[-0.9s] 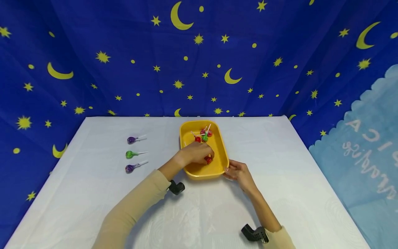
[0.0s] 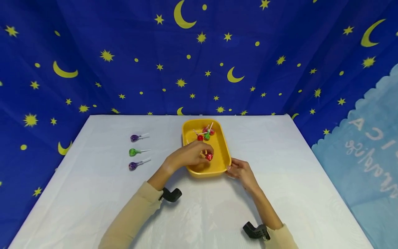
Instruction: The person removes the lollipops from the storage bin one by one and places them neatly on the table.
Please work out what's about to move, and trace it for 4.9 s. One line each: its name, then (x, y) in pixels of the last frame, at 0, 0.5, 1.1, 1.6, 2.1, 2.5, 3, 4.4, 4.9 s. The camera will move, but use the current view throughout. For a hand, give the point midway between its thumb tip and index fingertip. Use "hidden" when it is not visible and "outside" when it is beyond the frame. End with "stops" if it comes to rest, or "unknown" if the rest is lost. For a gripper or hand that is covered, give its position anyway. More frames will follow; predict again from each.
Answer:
red lollipop: (209, 156) (197, 152) (190, 153) (179, 156) (167, 159) (153, 166) (138, 175) (132, 180) (130, 182)
left hand: (209, 159) (198, 155) (189, 158) (178, 160) (165, 163) (152, 171) (138, 179) (132, 181) (139, 173)

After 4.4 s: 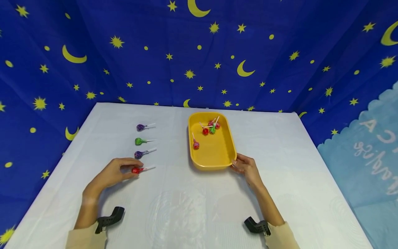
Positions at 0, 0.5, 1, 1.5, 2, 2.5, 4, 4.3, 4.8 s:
left hand: (138, 171) (146, 164) (182, 152) (196, 148) (204, 147) (210, 142) (205, 132) stops

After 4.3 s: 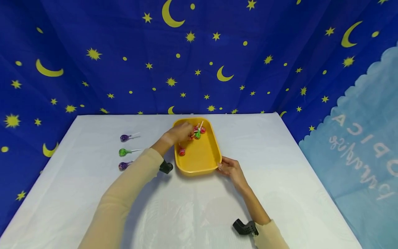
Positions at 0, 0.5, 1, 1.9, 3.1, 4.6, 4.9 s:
red lollipop: (192, 136) (188, 139) (186, 137) (185, 137) (155, 126) (157, 132) (158, 132)
left hand: (190, 138) (188, 140) (189, 141) (187, 139) (157, 128) (156, 134) (157, 134)
right hand: (215, 161) (215, 160) (216, 161) (215, 161) (217, 161) (224, 160) (223, 159)

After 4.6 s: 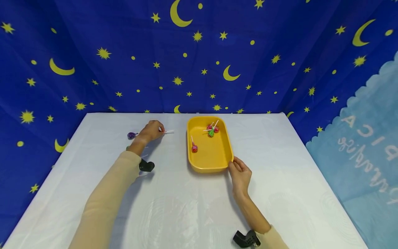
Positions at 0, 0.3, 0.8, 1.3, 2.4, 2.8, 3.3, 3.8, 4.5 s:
left hand: (162, 133) (163, 132) (162, 132) (166, 128) (207, 131) stops

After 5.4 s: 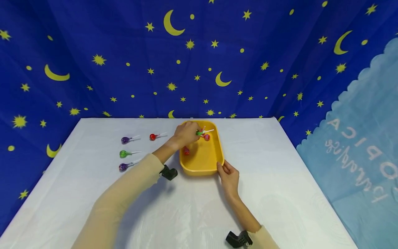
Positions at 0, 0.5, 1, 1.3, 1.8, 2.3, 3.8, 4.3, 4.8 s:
green lollipop: (201, 133) (187, 130) (174, 131) (167, 133) (159, 141) (156, 146) stops
left hand: (198, 135) (186, 132) (173, 134) (166, 135) (156, 143) (153, 149) (155, 145) (169, 136) (184, 132)

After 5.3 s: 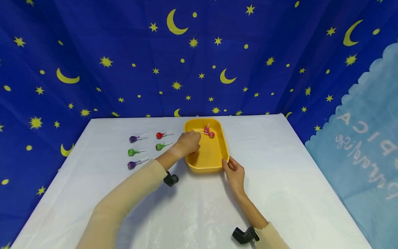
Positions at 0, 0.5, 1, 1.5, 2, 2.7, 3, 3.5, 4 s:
pink lollipop: (193, 149) (195, 149) (196, 148) (197, 151) (198, 148) (195, 146) (192, 145) (179, 143) (163, 145)
left hand: (196, 145) (193, 149) (195, 149) (194, 150) (195, 151) (195, 151) (193, 148) (180, 145) (163, 146)

